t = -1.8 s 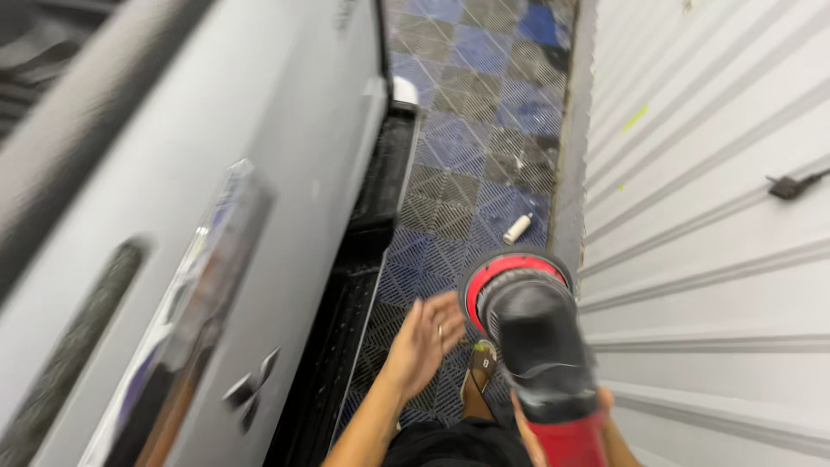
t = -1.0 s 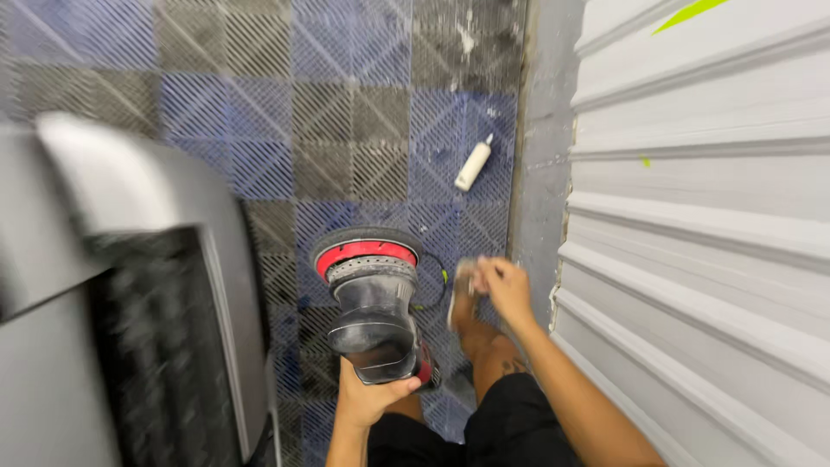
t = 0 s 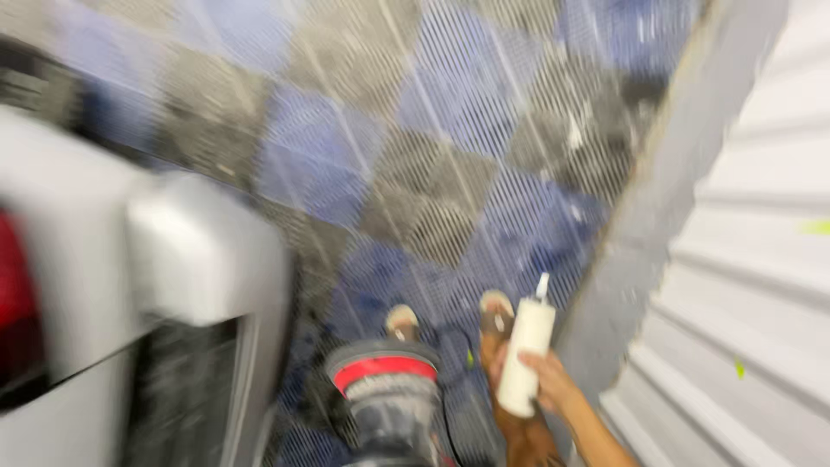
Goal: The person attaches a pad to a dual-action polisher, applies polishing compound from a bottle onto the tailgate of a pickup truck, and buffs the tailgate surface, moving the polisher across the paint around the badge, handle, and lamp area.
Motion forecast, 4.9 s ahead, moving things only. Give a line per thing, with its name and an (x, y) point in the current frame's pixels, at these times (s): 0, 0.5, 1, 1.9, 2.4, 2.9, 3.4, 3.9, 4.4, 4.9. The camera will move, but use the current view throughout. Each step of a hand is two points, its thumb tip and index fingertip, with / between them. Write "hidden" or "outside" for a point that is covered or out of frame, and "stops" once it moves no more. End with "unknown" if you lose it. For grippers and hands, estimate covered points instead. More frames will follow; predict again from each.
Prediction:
red and black dual-action polisher: (392, 415) outside outside outside outside outside outside outside outside outside
white polishing compound bottle: (527, 354) (431, 396) hidden hidden outside outside outside outside outside outside
left hand: (444, 461)/(424, 416) outside outside outside outside outside outside outside outside outside
right hand: (513, 344)/(496, 338) outside/(418, 392) unknown

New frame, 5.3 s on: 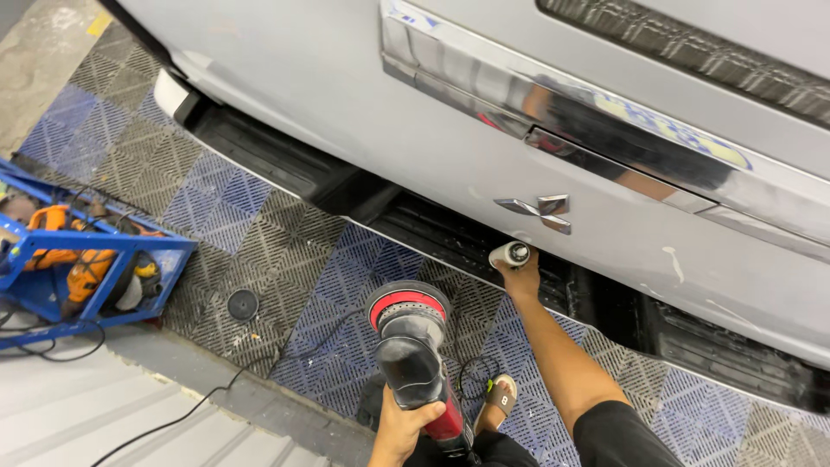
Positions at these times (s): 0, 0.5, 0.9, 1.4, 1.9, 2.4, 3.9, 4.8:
red and black dual-action polisher: (415, 363) (478, 356) outside outside outside outside outside outside
left hand: (442, 406)/(429, 371) (511, 432)/(502, 354) outside outside outside outside outside outside
right hand: (492, 256)/(525, 235) (510, 458)/(520, 375) outside/(794, 405) outside outside (800, 457)/outside outside outside

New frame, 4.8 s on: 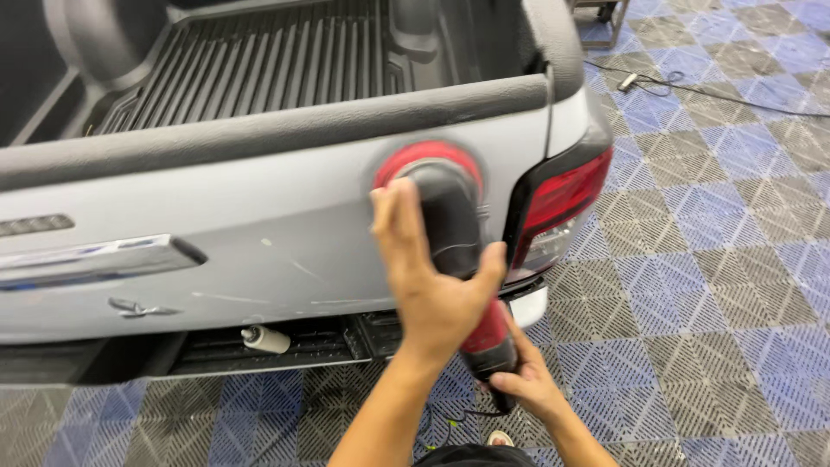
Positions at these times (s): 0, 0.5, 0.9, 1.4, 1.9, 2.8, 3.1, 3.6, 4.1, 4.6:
red and black dual-action polisher: (451, 253) (355, 273) (348, 300) (343, 292) (330, 297) (435, 240) (504, 216) (346, 275) (452, 254) (466, 268)
left hand: (495, 246)/(403, 183) (354, 288)/(243, 273) (344, 318)/(248, 312) (309, 299)/(237, 293) (304, 301)/(227, 293) (474, 245)/(364, 215) (547, 236)/(439, 193) (337, 277)/(243, 275) (495, 254)/(398, 220) (518, 273)/(434, 244)
right hand: (496, 380)/(498, 309) (450, 369)/(443, 299) (453, 370)/(441, 310) (457, 353)/(442, 294) (432, 365)/(423, 296) (495, 339)/(497, 271) (526, 332)/(521, 281) (450, 342)/(437, 277) (500, 362)/(497, 288) (504, 370)/(491, 301)

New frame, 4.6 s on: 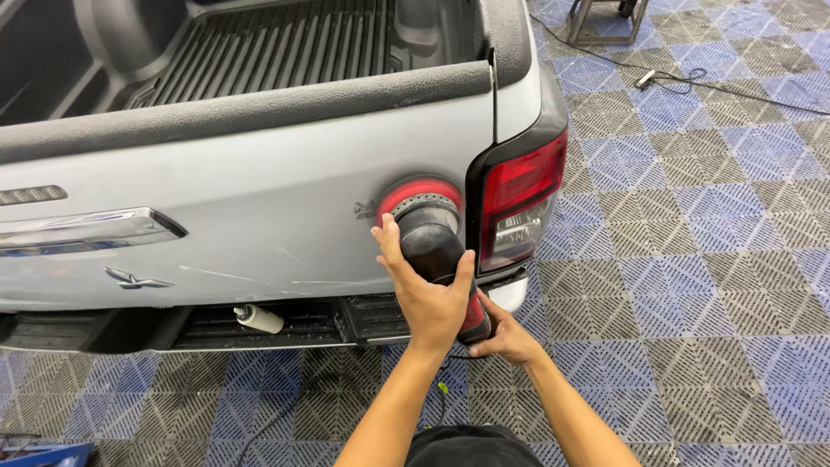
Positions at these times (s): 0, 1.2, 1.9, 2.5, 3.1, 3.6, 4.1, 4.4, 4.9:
red and black dual-action polisher: (434, 253) (321, 275) (381, 256) (292, 240) (452, 231) (462, 230) (335, 234) (460, 208) (359, 233)
left hand: (471, 255)/(388, 224) (289, 274)/(235, 272) (343, 271)/(265, 247) (258, 220)/(164, 190) (462, 192)/(368, 127) (479, 201)/(396, 125) (329, 233)/(222, 204) (482, 215)/(388, 160) (334, 247)/(231, 231)
right hand: (474, 356)/(469, 290) (422, 337)/(410, 276) (472, 341)/(471, 280) (391, 359)/(400, 288) (491, 358)/(508, 293) (484, 360)/(502, 290) (421, 336)/(423, 275) (495, 324)/(499, 270) (452, 319)/(450, 263)

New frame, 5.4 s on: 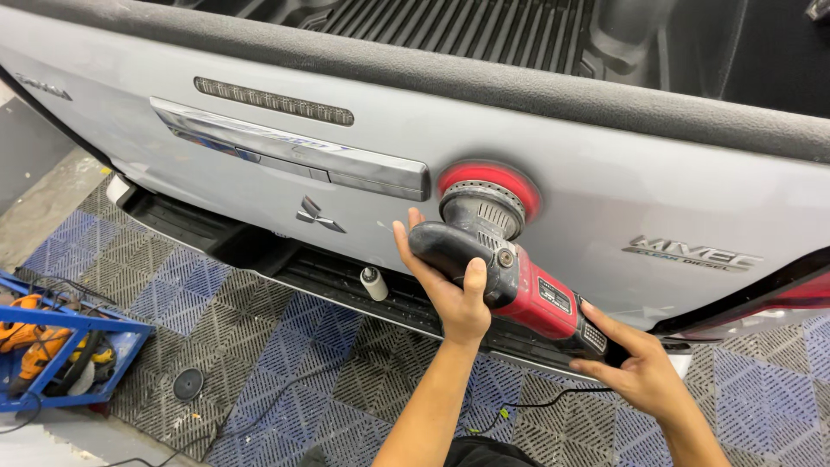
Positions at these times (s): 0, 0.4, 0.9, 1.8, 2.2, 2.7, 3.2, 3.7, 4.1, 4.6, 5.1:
red and black dual-action polisher: (495, 257) (496, 256) (517, 277) (558, 303) (618, 327) (611, 320) (528, 299) (641, 336) (639, 333) (662, 301) (634, 303)
left hand: (479, 264)/(397, 226) (478, 262)/(397, 221) (512, 286)/(436, 239) (572, 313)/(488, 276) (642, 343)/(558, 302) (626, 336)/(541, 301) (526, 304)/(459, 274) (702, 361)/(612, 299) (710, 361)/(630, 304) (782, 346)/(711, 286) (741, 332)/(665, 280)
right hand: (577, 368)/(585, 305) (576, 374)/(586, 312) (583, 394)/(595, 335) (624, 405)/(624, 343) (684, 425)/(680, 363) (683, 416)/(678, 356) (607, 402)/(609, 339) (671, 449)/(677, 389) (656, 437)/(659, 378) (656, 417)/(654, 349) (649, 411)/(645, 342)

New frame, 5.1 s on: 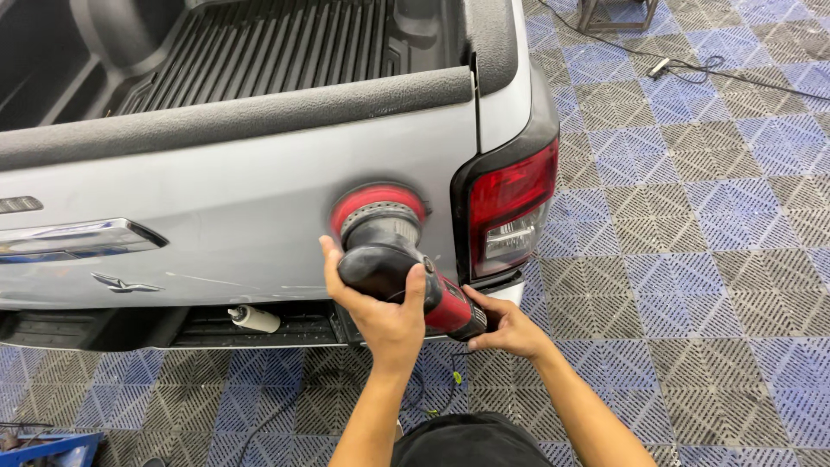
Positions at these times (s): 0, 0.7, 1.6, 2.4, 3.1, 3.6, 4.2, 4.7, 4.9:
red and black dual-action polisher: (396, 266) (493, 227) (280, 251) (259, 256) (348, 194) (302, 313) (188, 289) (59, 275) (110, 280)
left hand: (424, 268)/(334, 250) (533, 208)/(442, 123) (237, 239)/(126, 193) (209, 233)/(122, 188) unknown
right hand: (474, 349)/(464, 289) (500, 367)/(509, 296) (365, 373)/(384, 297) (321, 370)/(338, 313) (342, 358)/(365, 299) (359, 378)/(365, 327) (246, 370)/(267, 315) (135, 394)/(185, 333) (162, 393)/(216, 333)

